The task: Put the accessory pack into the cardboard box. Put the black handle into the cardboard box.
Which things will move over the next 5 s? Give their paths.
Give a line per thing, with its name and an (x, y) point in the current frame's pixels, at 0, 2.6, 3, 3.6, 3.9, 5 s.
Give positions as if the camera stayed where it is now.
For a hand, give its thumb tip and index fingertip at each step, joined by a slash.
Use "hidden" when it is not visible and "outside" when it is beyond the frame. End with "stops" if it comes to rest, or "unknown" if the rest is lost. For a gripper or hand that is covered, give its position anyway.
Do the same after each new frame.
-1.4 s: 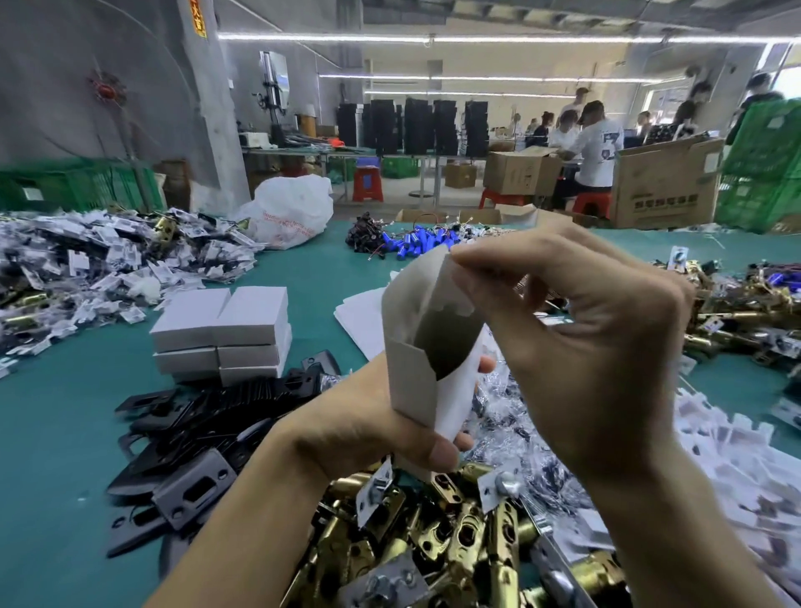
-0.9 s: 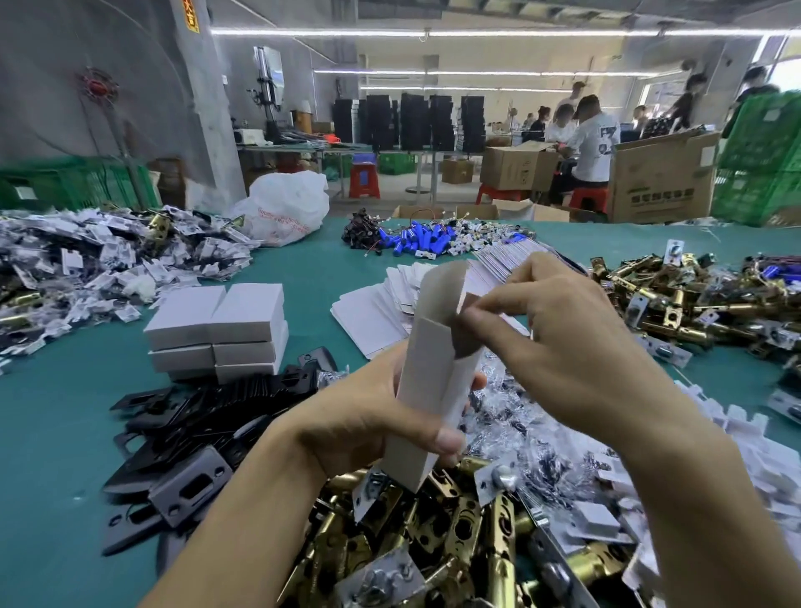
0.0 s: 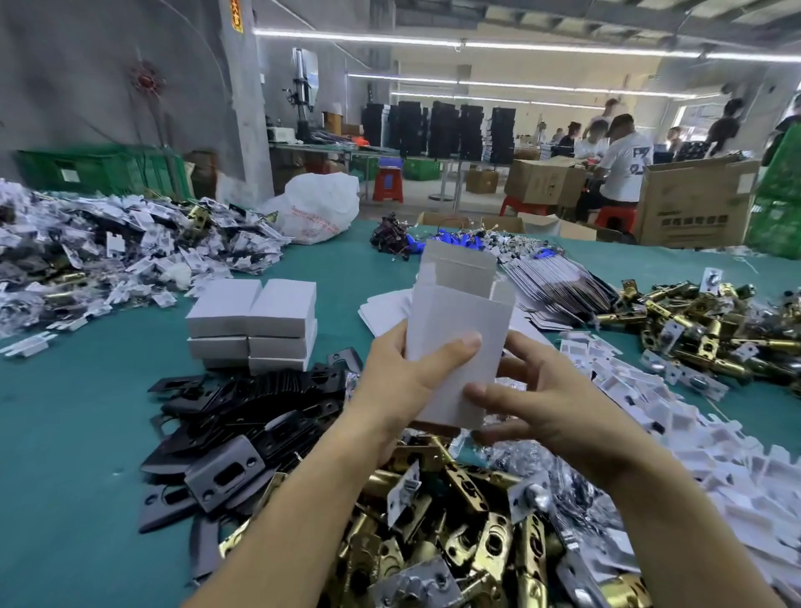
white cardboard box: (456, 345) (359, 273) (363, 274) (368, 272) (371, 277) (482, 338)
black metal handle plate: hidden hidden hidden (366, 395) (412, 384) (588, 247)
left hand: (483, 340)/(460, 331) (379, 250)/(369, 257) (384, 251)/(374, 254) (388, 251)/(377, 254) (393, 255)/(383, 255) (497, 387)/(492, 341)

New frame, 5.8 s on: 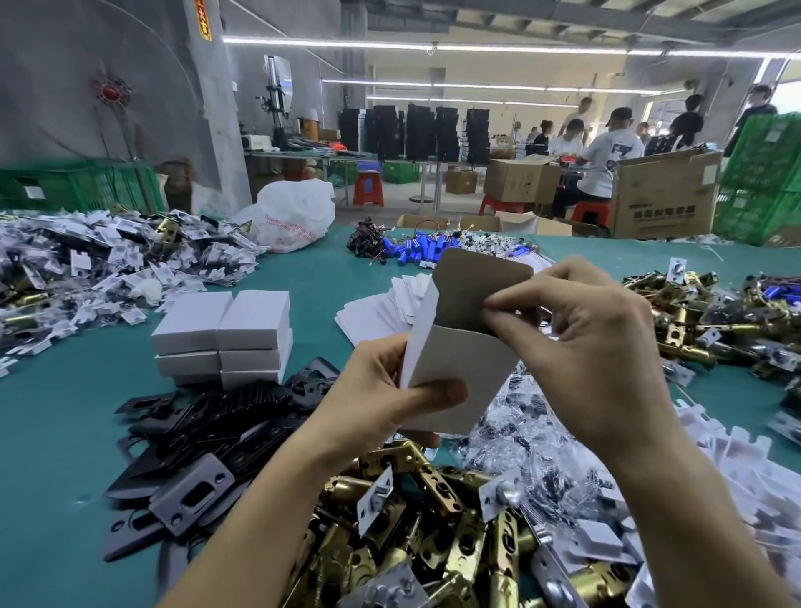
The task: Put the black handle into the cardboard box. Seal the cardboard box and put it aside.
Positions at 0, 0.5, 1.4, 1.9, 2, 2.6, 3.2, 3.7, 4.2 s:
white cardboard box: (461, 357) (397, 313) (432, 352) (443, 357) (447, 353) (447, 360) (434, 351) (446, 405) (444, 411)
small clear bag of screws: hidden hidden (505, 286) (436, 321) hidden hidden hidden hidden hidden
left hand: (467, 391)/(466, 353) (412, 330)/(407, 307) (448, 380)/(438, 348) (460, 387)/(453, 354) (464, 383)/(458, 355) (459, 388)/(460, 354) (448, 363)/(452, 336) (454, 361)/(450, 322) (447, 366)/(432, 367)
right hand: (485, 315)/(482, 306) (502, 380)/(498, 373) (511, 297)/(514, 290) (462, 325)/(441, 325) (433, 351)/(427, 327) (468, 369)/(427, 324) (485, 321)/(488, 274) (487, 355)/(471, 356) (472, 365)/(460, 357)

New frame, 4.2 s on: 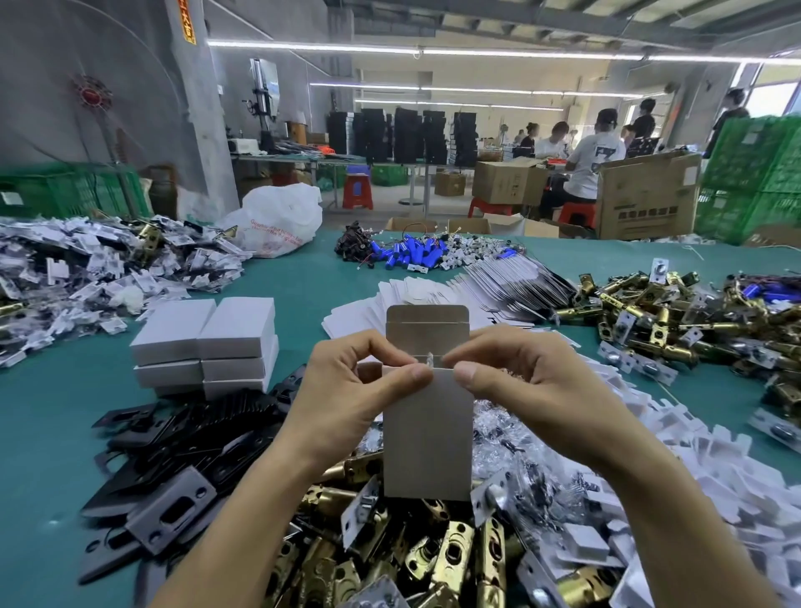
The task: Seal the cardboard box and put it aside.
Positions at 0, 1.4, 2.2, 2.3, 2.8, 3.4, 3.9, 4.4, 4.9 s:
white cardboard box: (428, 420) (420, 427) (418, 437) (416, 435) (412, 437) (408, 438) (415, 427) (419, 428) (438, 419)
left hand: (431, 374)/(415, 376) (412, 334)/(406, 333) (416, 362)/(408, 358) (417, 363)/(409, 352) (423, 368)/(402, 359) (411, 381)/(400, 360) (450, 438)/(446, 364) (453, 433)/(446, 359) (481, 428)/(439, 348)
right hand: (456, 372)/(444, 364) (440, 358)/(442, 350) (426, 368)/(443, 367) (425, 364)/(444, 369) (427, 386)/(439, 381) (418, 378)/(401, 353) (408, 379)/(387, 347) (419, 376)/(406, 351) (446, 352)/(431, 331)

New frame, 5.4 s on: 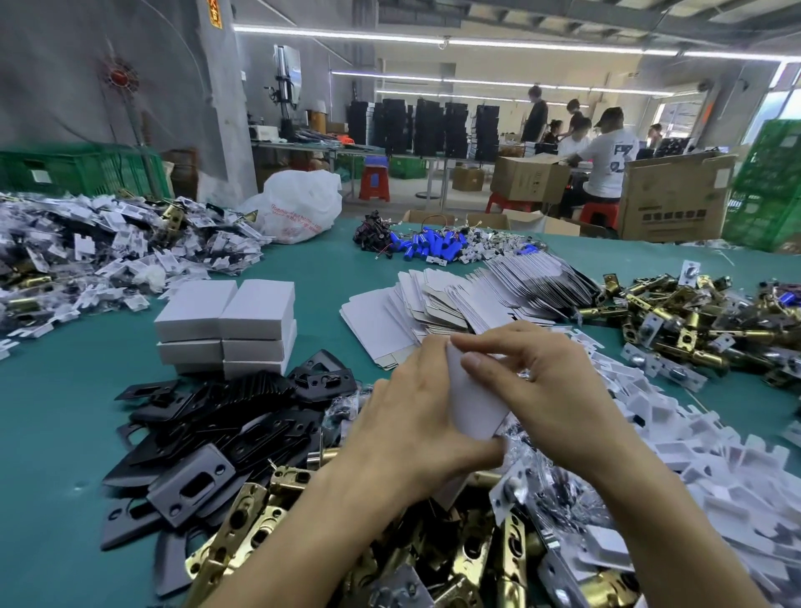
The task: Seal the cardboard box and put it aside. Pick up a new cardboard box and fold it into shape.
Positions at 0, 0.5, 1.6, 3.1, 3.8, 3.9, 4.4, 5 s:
white cardboard box: (472, 407) (456, 394) (200, 286) (195, 293) stops
white cardboard box: hidden hidden hidden (394, 342) (466, 334) (492, 350) (405, 312) (386, 319)
left hand: (506, 445)/(462, 367) (507, 420)/(468, 337) (205, 277)/(205, 302) (383, 350)/(377, 347) (432, 303)/(437, 310) (460, 323)/(459, 334) (437, 307)/(394, 299) (416, 274)/(355, 286)
right hand: (463, 357)/(448, 337) (458, 374)/(444, 337) (440, 371)/(432, 349) (421, 437)/(421, 424) (495, 321)/(471, 339) (513, 316)/(487, 336) (448, 363)/(435, 332) (445, 372)/(427, 324)

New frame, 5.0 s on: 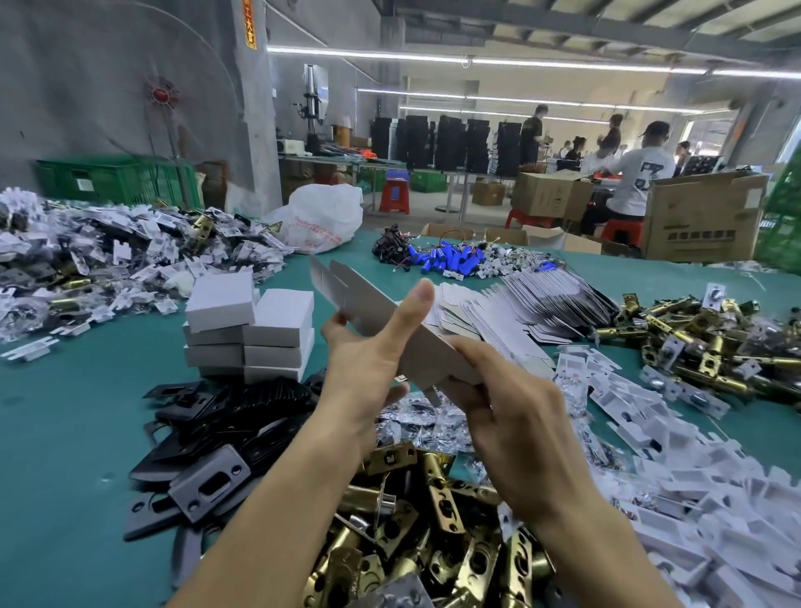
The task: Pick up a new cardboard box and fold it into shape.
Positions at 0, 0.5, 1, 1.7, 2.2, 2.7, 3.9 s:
white cardboard box: (400, 332) (417, 345) (425, 334) (441, 419) (460, 408) (462, 417) (473, 433)
left hand: (431, 291)/(372, 299) (441, 295)/(403, 324) (499, 348)/(421, 295) (473, 353)/(450, 315) (484, 344)/(436, 321) (487, 347)/(452, 360) (511, 368)/(436, 325)
right hand: (457, 386)/(440, 339) (454, 390)/(463, 382) (476, 359)/(482, 272) (479, 359)/(453, 323) (508, 360)/(488, 318) (502, 362)/(480, 358) (509, 357)/(493, 343)

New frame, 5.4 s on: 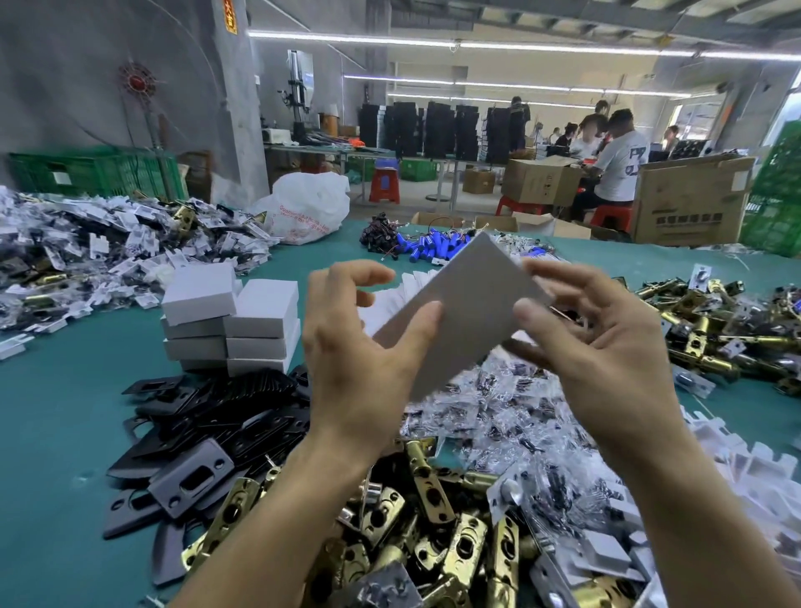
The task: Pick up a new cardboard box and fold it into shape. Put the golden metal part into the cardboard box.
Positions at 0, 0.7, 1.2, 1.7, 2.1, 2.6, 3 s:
white cardboard box: (457, 313) (364, 294) (370, 305) (425, 356) (449, 404) (441, 372) (386, 319)
golden metal door latch: (471, 480) (457, 479) (468, 451) (562, 315) (513, 282) hidden hidden
left hand: (445, 298)/(397, 278) (423, 315)/(362, 279) (422, 342)/(355, 291) (447, 391)/(469, 353) (465, 468)/(504, 365) (449, 428)/(499, 367) (402, 324)/(474, 287)
right hand: (518, 305)/(524, 258) (448, 476)/(431, 448) (480, 450)/(459, 409) (555, 305)/(590, 222) (491, 295)/(549, 202) (534, 270)/(517, 262) (600, 398)/(576, 381)

